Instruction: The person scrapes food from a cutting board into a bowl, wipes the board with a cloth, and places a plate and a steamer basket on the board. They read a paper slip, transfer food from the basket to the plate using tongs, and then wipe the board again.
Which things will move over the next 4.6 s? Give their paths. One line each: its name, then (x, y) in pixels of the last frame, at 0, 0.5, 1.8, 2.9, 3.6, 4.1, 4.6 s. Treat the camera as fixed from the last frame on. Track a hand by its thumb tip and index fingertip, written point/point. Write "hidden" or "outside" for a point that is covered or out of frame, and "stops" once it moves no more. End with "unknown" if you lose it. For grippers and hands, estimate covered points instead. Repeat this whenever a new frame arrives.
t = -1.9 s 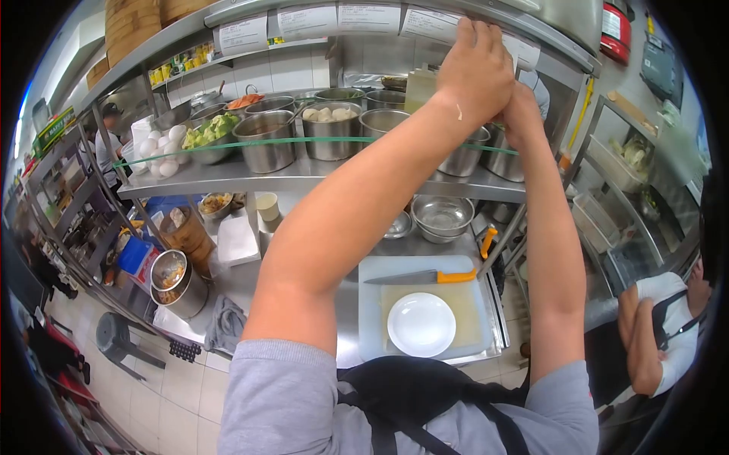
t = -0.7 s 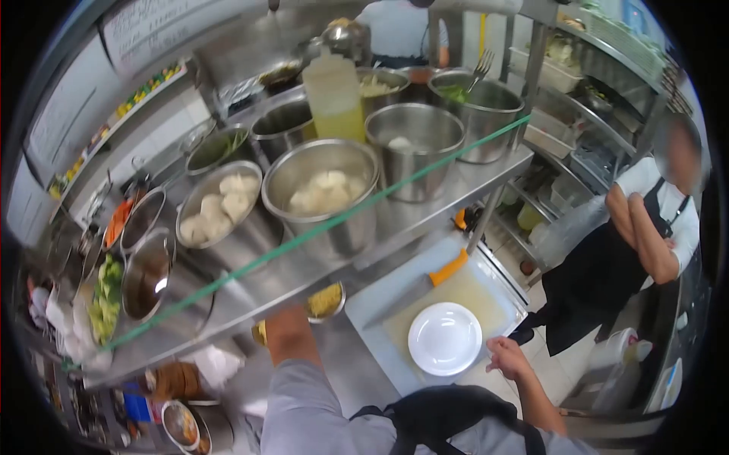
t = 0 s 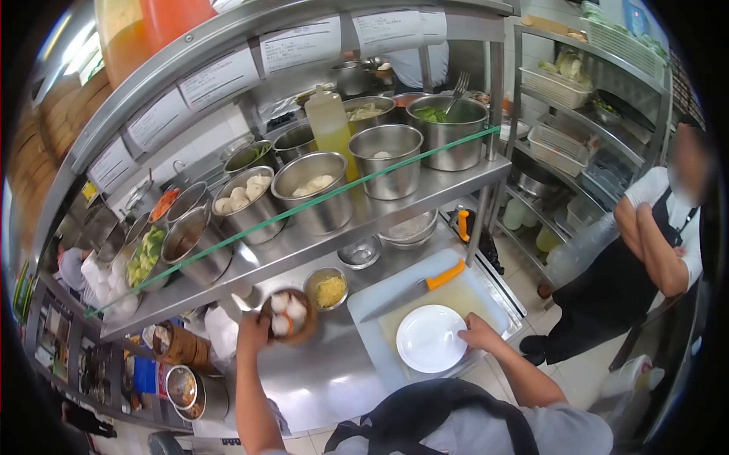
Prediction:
white round plate: (432, 339) (363, 365) (333, 379) stops
bamboo steamer basket with large white dumplings: (288, 316) (302, 382) (329, 379) stops
bamboo steamer basket with four small dumplings: (351, 232) (351, 232) (351, 232) hidden hidden (400, 303) hidden
gray cloth: (252, 416) (252, 416) (252, 416) (246, 407) (242, 402) (252, 411) hidden
left hand: (265, 318)/(266, 322) (279, 392)/(282, 390) (284, 390)/(270, 385) (258, 397)/(254, 398) stops
right hand: (460, 334)/(466, 329) (382, 351)/(386, 343) (439, 316)/(439, 315) (354, 257)/(357, 253) (340, 226)/(342, 221) (410, 329)/(410, 325) unknown

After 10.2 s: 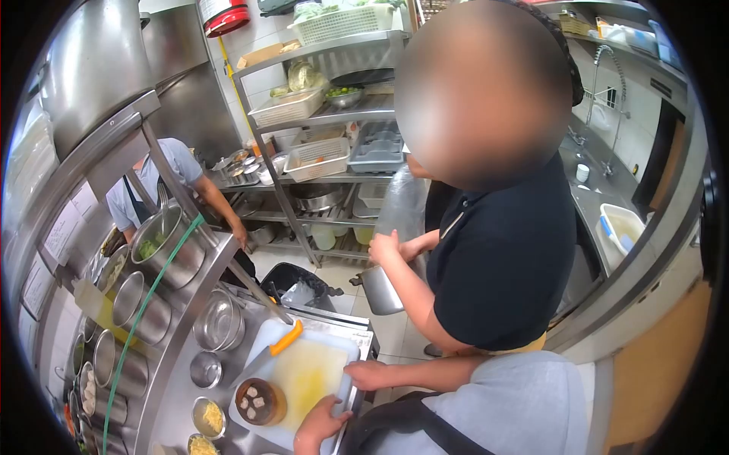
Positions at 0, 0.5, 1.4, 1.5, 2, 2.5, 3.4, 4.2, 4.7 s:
left hand: (352, 414)/(339, 402) (354, 415)/(341, 402) (355, 414)/(341, 402) (353, 414)/(339, 401) (353, 416)/(341, 404) outside outside outside outside

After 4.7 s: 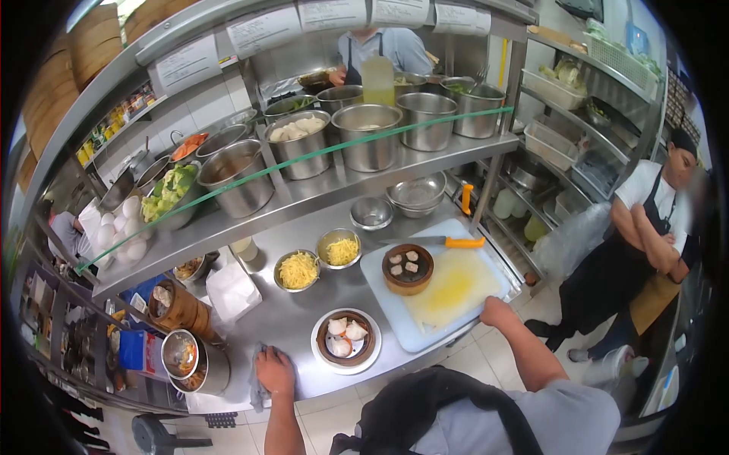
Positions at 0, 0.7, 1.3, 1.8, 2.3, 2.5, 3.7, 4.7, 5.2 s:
left hand: (279, 355)/(271, 350) (280, 356)/(271, 350) (281, 356)/(271, 351) (280, 356)/(272, 350) (283, 357)/(274, 349) (277, 356)/(271, 350) (483, 4)/outside (482, 6)/outside (379, 3)/outside
right hand: (485, 314)/(489, 309) (485, 314)/(489, 307) (484, 314)/(488, 308) (485, 314)/(489, 309) (485, 314)/(487, 309) (485, 314)/(487, 309) (486, 314)/(486, 314) (492, 21)/(474, 33) (488, 25)/(471, 35)

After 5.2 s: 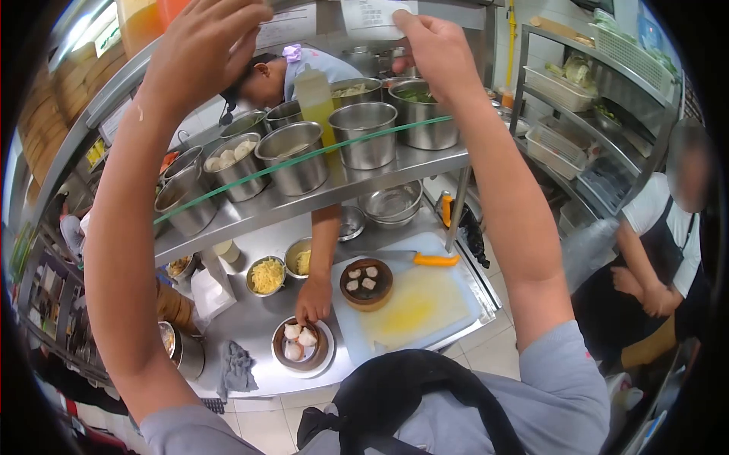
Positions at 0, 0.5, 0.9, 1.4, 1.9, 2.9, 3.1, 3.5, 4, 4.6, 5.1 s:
bamboo steamer basket with four small dumplings: (367, 284) (367, 284) (367, 284) (367, 284) (367, 284) (367, 284) (366, 283) (366, 284) (369, 285) (396, 295) (407, 305)
white paper order slip: (376, 16) (386, 17) (375, 23) (368, 31) (367, 43) (367, 16) (367, 16) (365, 15) outside (361, 16) (361, 16)
left hand: (242, 35)/(266, 10) (184, 3)/outside (286, 30)/(307, 9) (312, 38)/(344, 17) (307, 39)/(345, 19) (319, 45)/(340, 20) (340, 36)/(351, 9) (340, 25)/(339, 11) (347, 3)/outside (325, 31)/(337, 5) (374, 83)/(363, 58)
right hand: (396, 14)/(387, 30) (389, 14)/(390, 36) (391, 22)/(388, 43) (387, 32)/(389, 57) (386, 39)/(398, 70) (368, 269)/(370, 260) (386, 302)/(384, 286) (385, 307)/(381, 291) (385, 308)/(385, 297) (415, 322)/(414, 313) (418, 332)/(420, 324)

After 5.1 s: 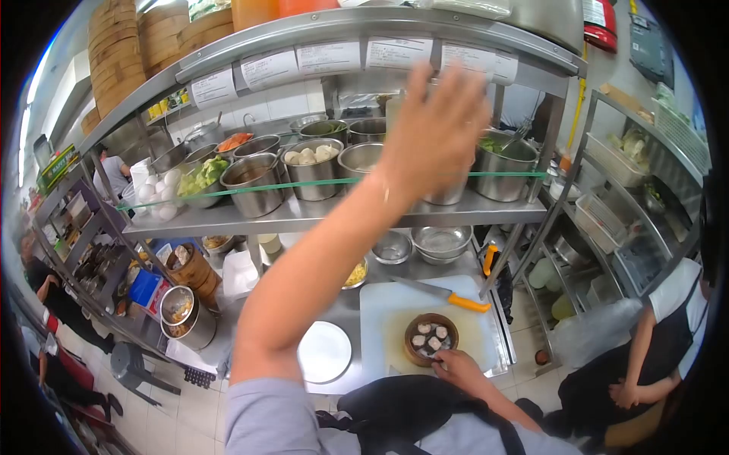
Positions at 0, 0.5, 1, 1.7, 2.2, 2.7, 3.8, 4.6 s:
bamboo steamer basket with four small dumplings: (432, 339) (432, 340) (429, 342) (429, 342) (426, 340) (247, 323) (213, 236) (194, 242)
gray cloth: (243, 351) (243, 351) (243, 351) (243, 351) (243, 351) (244, 349) (249, 356) (254, 340)
left hand: (474, 131)/(470, 106) (380, 69)/(382, 65) (301, 81)/(304, 73) (297, 82)/(304, 79) (295, 325)/(298, 319) (245, 354)/(241, 355) stops
right hand: (436, 366)/(440, 360) (434, 366)/(437, 361) (435, 366)/(438, 360) (435, 367)/(439, 362) (451, 343)/(457, 330) (271, 311)/(274, 303) (218, 222)/(220, 225) (202, 361)/(206, 357)

